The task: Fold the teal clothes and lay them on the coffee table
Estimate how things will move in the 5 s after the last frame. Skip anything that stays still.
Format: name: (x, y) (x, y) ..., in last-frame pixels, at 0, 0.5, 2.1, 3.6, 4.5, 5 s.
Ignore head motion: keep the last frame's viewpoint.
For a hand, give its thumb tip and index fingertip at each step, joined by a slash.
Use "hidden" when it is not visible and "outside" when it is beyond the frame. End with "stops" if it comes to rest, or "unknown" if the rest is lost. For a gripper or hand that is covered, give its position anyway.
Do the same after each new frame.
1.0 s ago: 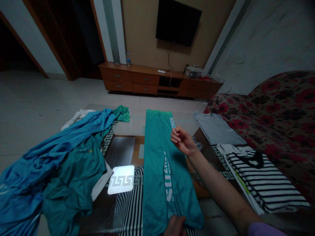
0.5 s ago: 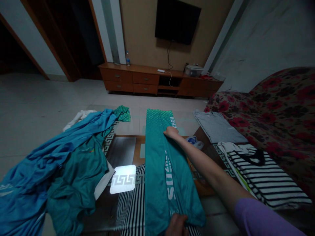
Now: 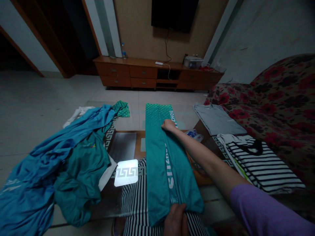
teal T-shirt with white lettering: (168, 164) (168, 156) (173, 170) (161, 138) (177, 158) (176, 165)
left hand: (180, 217)/(185, 206) (166, 221)/(172, 208) outside (153, 100)/(151, 98) (170, 172)/(170, 168) (163, 203)/(162, 196)
right hand: (162, 126)/(164, 125) (163, 144)/(167, 144) (198, 228)/(192, 218) (161, 99)/(161, 97) (185, 169)/(183, 167) (192, 199)/(188, 193)

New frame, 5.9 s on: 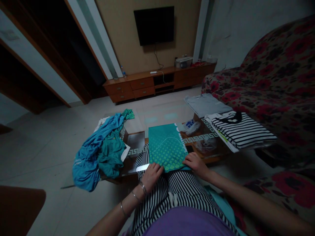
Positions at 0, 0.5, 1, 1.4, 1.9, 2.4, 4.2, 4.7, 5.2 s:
teal T-shirt with white lettering: (166, 146) (167, 156) (167, 161) (168, 162) (180, 132) (178, 118) (177, 111) stops
left hand: (159, 172)/(163, 169) (134, 128)/(136, 118) (150, 130)/(148, 132) (150, 136)/(149, 133) (164, 111)/(163, 112) (165, 102)/(164, 103) unknown
right hand: (186, 164)/(183, 164) (191, 115)/(187, 112) unknown

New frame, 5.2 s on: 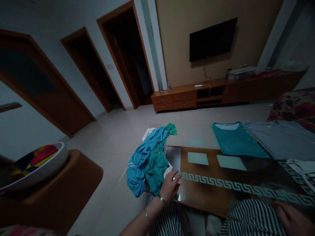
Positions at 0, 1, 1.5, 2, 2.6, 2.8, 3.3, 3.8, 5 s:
teal T-shirt with white lettering: (157, 165) (156, 140) (155, 121) (193, 184) (193, 184) (194, 184) (197, 209) (195, 213) (213, 232)
right hand: (276, 210)/(269, 210) (274, 230)/(263, 222) (273, 224)/(260, 216) outside/(213, 228) outside (209, 234)/(207, 232) outside (236, 198)/(231, 194) (228, 231)/(221, 216)

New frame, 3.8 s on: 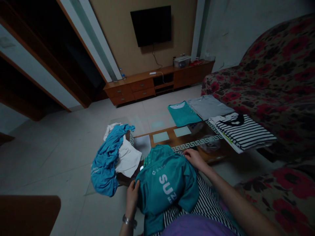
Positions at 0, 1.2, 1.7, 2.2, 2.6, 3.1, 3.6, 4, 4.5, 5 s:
teal T-shirt with white lettering: (167, 182) (173, 195) (178, 136) (182, 172) (175, 177) (173, 177) (173, 176) stops
left hand: (140, 180)/(140, 181) (174, 180)/(187, 175) (134, 130)/(134, 127) (104, 171)/(109, 157) (137, 174)/(138, 173) (154, 188)/(156, 189) (148, 188)/(151, 188) (150, 191)/(152, 194) (151, 191)/(153, 191) (134, 177)/(132, 179)
right hand: (186, 156)/(183, 155) (180, 178)/(177, 172) unknown

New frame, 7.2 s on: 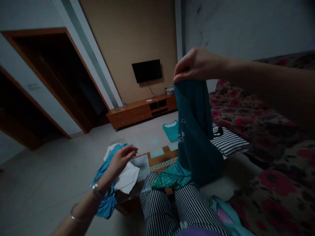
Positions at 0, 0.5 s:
left hand: (136, 151)/(137, 150) (185, 173)/(191, 164)

